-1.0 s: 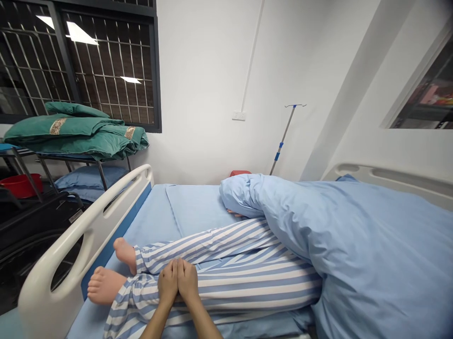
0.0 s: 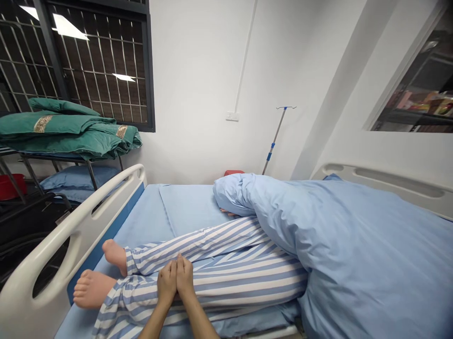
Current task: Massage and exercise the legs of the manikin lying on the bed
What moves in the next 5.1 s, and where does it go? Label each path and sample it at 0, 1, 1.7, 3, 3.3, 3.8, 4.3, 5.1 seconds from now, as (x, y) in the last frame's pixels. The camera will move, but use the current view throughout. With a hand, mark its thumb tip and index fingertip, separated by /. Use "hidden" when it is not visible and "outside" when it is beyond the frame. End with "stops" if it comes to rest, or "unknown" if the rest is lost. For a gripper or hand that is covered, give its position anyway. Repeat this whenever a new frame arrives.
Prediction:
left hand: (176, 261)/(179, 270) (177, 260)/(180, 267) (181, 262)/(184, 266) (188, 255)/(186, 265) (192, 249)/(190, 259) (190, 257)/(192, 266) (192, 259)/(194, 267) (202, 252)/(203, 262)
right hand: (180, 255)/(175, 267) (183, 257)/(177, 269) (186, 255)/(182, 268) (192, 254)/(186, 266) (194, 254)/(189, 264) (194, 251)/(192, 264) (200, 255)/(195, 266) (206, 251)/(201, 262)

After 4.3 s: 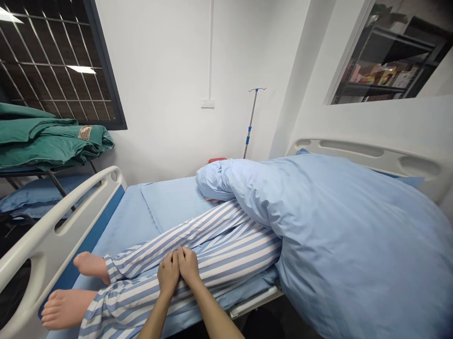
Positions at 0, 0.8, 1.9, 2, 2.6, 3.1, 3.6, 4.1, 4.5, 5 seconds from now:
left hand: (175, 254)/(178, 262) (184, 246)/(186, 255) (185, 252)/(189, 254) (185, 251)/(189, 254) (190, 251)/(194, 252) (193, 254)/(194, 256) (194, 254)/(196, 259) (200, 236)/(201, 246) (202, 249)/(204, 252) (204, 248)/(205, 254)
right hand: (181, 249)/(178, 261) (187, 243)/(183, 255) (189, 246)/(187, 257) (189, 245)/(188, 256) (194, 241)/(193, 252) (195, 235)/(194, 247) (202, 243)/(199, 253) (208, 239)/(204, 250) (206, 240)/(206, 251) (208, 230)/(210, 243)

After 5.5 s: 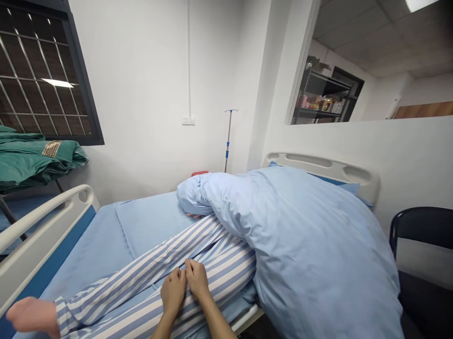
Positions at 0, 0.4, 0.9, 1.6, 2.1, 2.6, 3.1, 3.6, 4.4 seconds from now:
left hand: (183, 271)/(183, 279) (182, 257)/(183, 268) (189, 265)/(190, 276) (192, 266)/(191, 279) (192, 247)/(194, 262) (198, 261)/(200, 265) (197, 260)/(199, 271) (201, 262)/(202, 272) (210, 254)/(213, 260)
right hand: (188, 259)/(186, 273) (193, 255)/(193, 270) (194, 253)/(195, 267) (199, 253)/(198, 265) (202, 249)/(201, 263) (202, 250)/(202, 264) (207, 240)/(211, 253) (211, 248)/(210, 260) (214, 245)/(215, 258)

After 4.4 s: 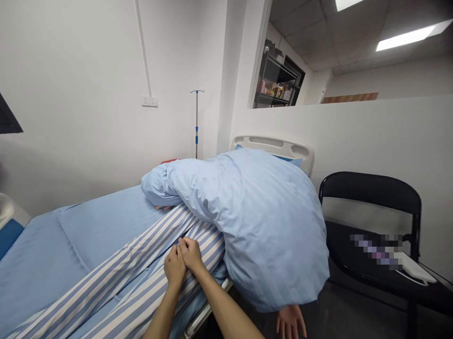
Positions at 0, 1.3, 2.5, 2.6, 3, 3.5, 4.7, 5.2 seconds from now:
left hand: (178, 247)/(181, 252) (180, 227)/(185, 236) (186, 240)/(190, 246) (180, 246)/(184, 253) (52, 325)/outside outside unknown
right hand: (180, 238)/(182, 251) (188, 231)/(190, 242) (191, 232)/(192, 241) (191, 233)/(193, 242) (190, 235)/(193, 243) (188, 237)/(192, 244) outside outside

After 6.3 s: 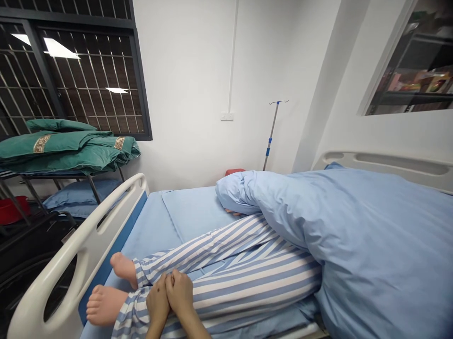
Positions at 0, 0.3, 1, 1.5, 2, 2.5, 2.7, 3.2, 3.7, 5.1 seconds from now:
left hand: (165, 287)/(167, 279) (168, 277)/(170, 279) (175, 277)/(178, 279) (178, 282)/(179, 278) (180, 274)/(181, 279) (185, 261)/(189, 269) (187, 268)/(190, 274) (194, 271)/(193, 269) (194, 269)/(194, 272) (207, 268)/(208, 272)
right hand: (172, 278)/(170, 286) (174, 272)/(169, 284) (180, 266)/(175, 280) (179, 257)/(177, 273) (187, 265)/(183, 277) (192, 259)/(187, 272) (192, 259)/(189, 272) (194, 258)/(195, 269) (198, 261)/(195, 274) (214, 257)/(214, 268)

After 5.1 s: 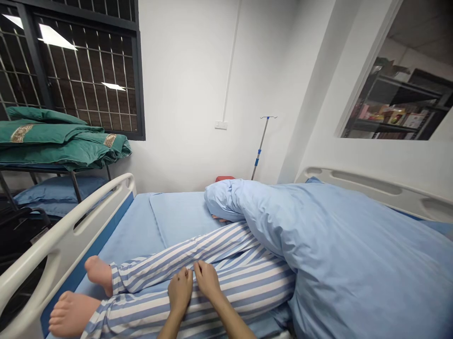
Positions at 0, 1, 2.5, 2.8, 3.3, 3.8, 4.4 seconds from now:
left hand: (189, 272)/(190, 276) (198, 260)/(197, 273) (203, 272)/(203, 279) (203, 274)/(204, 281) (222, 248)/(224, 258) (218, 268)/(219, 274) (220, 270)/(220, 275)
right hand: (197, 261)/(196, 272) (203, 262)/(197, 273) (217, 256)/(216, 268) (219, 262)/(218, 273) (226, 257)/(224, 270) (225, 259)/(225, 272) (226, 249)/(231, 261)

